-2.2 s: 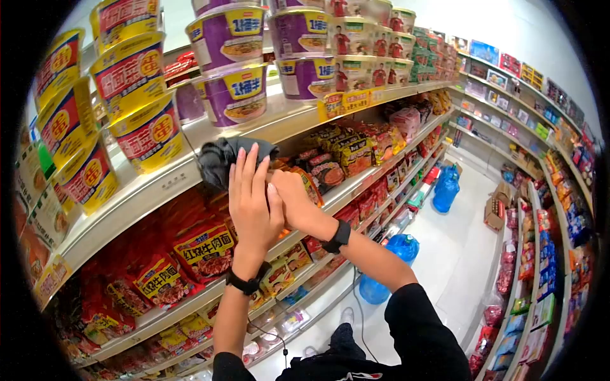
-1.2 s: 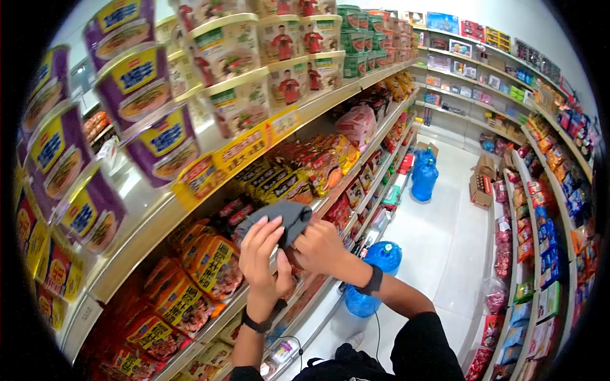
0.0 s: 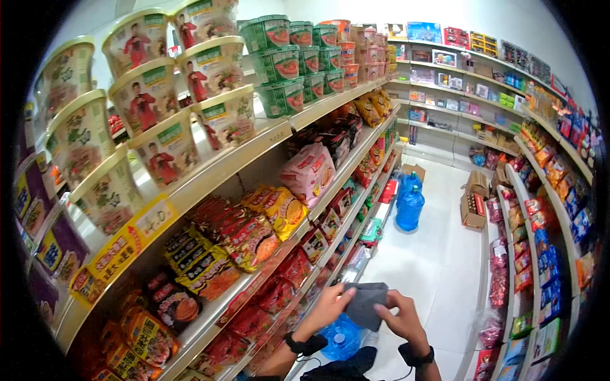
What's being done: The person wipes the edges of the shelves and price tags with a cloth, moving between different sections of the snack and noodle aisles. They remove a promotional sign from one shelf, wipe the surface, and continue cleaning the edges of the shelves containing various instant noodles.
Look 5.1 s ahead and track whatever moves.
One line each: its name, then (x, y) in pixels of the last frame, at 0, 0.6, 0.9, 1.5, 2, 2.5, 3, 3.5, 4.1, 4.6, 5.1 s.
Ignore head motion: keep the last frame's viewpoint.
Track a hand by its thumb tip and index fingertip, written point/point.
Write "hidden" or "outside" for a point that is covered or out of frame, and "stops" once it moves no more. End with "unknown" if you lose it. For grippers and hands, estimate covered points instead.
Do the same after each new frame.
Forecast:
dark gray cleaning cloth: (366, 304) (368, 245) (363, 237) (361, 196) (369, 186) (356, 102) (340, 101) (339, 104) (338, 102) (338, 105) (334, 108)
left hand: (352, 291)/(353, 291) (352, 236)/(354, 238) (347, 229)/(348, 232) (336, 174)/(332, 164) (327, 121)/(324, 104) (344, 122)/(337, 107) (354, 118)/(344, 104) (357, 119)/(346, 104) (350, 117)/(342, 105) (352, 116)/(343, 102) (344, 127)/(336, 113)
right hand: (375, 309)/(380, 299) (376, 246)/(374, 242) (369, 238)/(362, 233) (369, 200)/(363, 197) (375, 189)/(370, 189) (359, 116)/(358, 109) (336, 120)/(332, 105) (339, 122)/(335, 108) (336, 114)/(334, 101) (334, 119)/(332, 105) (345, 125)/(331, 123)

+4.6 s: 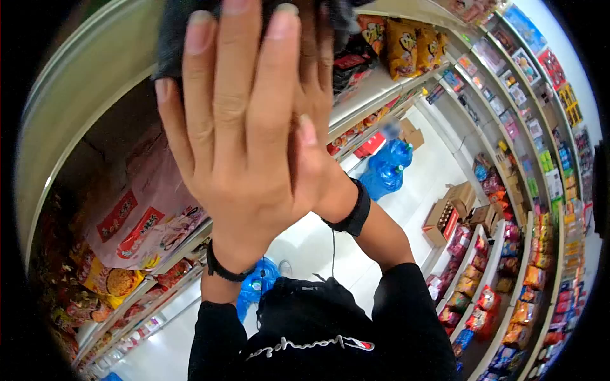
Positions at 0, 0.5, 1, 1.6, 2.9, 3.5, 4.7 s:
dark gray cleaning cloth: (250, 21) (272, 19) (273, 16) (249, 14) (229, 43) (225, 46) (174, 35)
left hand: (306, 111)/(272, 11) (266, 117)/(242, 56) (306, 131)/(285, 53) (276, 161)/(263, 66) (266, 216)/(226, 114) (244, 236)/(229, 131) (177, 231)/(136, 121)
right hand: (215, 88)/(216, 20) (284, 103)/(242, 71) (232, 128)/(236, 50) (214, 122)/(226, 48) (185, 111)/(198, 31) (172, 125)/(198, 40) (160, 143)/(143, 82)

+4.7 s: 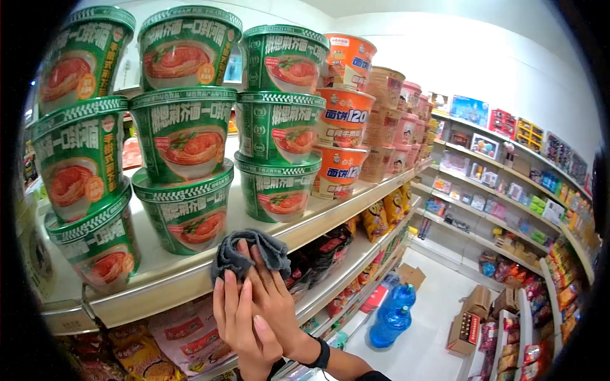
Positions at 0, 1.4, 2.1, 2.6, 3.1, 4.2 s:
dark gray cleaning cloth: (250, 255) (132, 311) (224, 271) (316, 231) (295, 243) (166, 286)
left hand: (256, 318)/(243, 283) (138, 373)/(122, 339) (251, 333)/(222, 288) (329, 284)/(321, 247) (306, 299)/(295, 261) (203, 343)/(180, 304)
right hand: (239, 293)/(233, 267) (145, 345)/(134, 317) (230, 312)/(231, 281) (299, 282)/(306, 255) (288, 294)/(292, 266) (176, 333)/(166, 302)

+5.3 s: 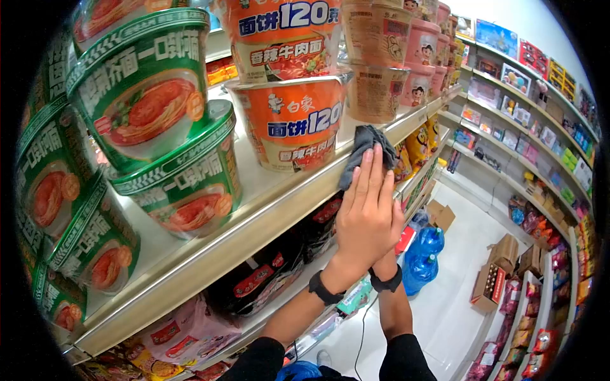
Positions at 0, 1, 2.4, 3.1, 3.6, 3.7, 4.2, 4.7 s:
dark gray cleaning cloth: (367, 155) (248, 250) outside hidden hidden hidden hidden hidden
right hand: (352, 213)/(359, 187) (239, 295)/(238, 278) outside unknown

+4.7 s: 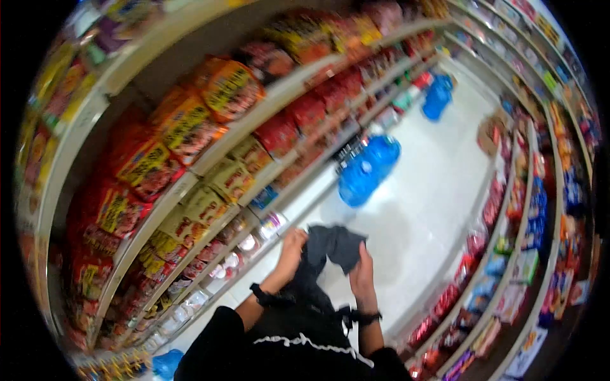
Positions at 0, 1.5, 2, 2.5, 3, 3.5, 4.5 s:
dark gray cleaning cloth: (333, 247) (194, 344) (171, 345) (132, 317) (76, 291) (47, 295) hidden
left hand: (302, 234)/(305, 238) (185, 344)/(198, 343) (158, 345)/(162, 338) (121, 319)/(113, 311) (80, 309)/(71, 293) (62, 315)/(50, 303) (65, 327)/(54, 318)
right hand: (361, 243)/(347, 239) (195, 342)/(190, 334) (174, 340)/(173, 335) (144, 311)/(134, 303) (90, 297)/(77, 286) (58, 300)/(46, 292) unknown

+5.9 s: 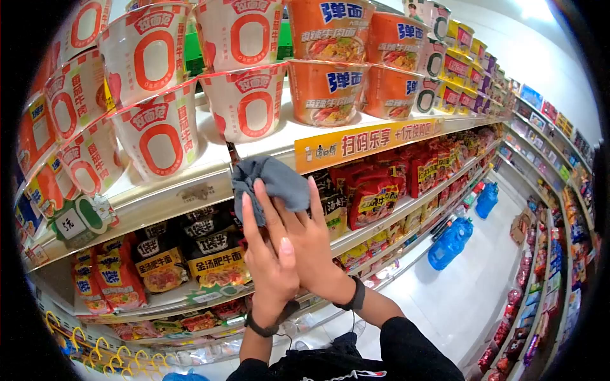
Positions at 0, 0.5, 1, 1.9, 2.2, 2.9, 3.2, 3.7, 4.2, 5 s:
dark gray cleaning cloth: (269, 187) (263, 181) (295, 282) (292, 284) (282, 284) (282, 292) (268, 290) (258, 299) (260, 307) (255, 331)
left hand: (284, 237)/(246, 195) (283, 232)/(242, 189) (290, 309)/(283, 289) (285, 308)/(279, 290) (279, 306)/(274, 289) (286, 313)/(279, 296) (269, 311)/(264, 294) (265, 320)/(257, 306) (258, 327)/(248, 312) (264, 330)/(258, 329)
right hand: (265, 229)/(259, 185) (259, 227)/(252, 184) (304, 309)/(299, 280) (304, 301)/(304, 281) (281, 305)/(280, 283) (285, 308)/(284, 292) (280, 300)/(272, 290) (283, 305)/(267, 296) (281, 304)/(269, 296) (271, 338)/(258, 326)

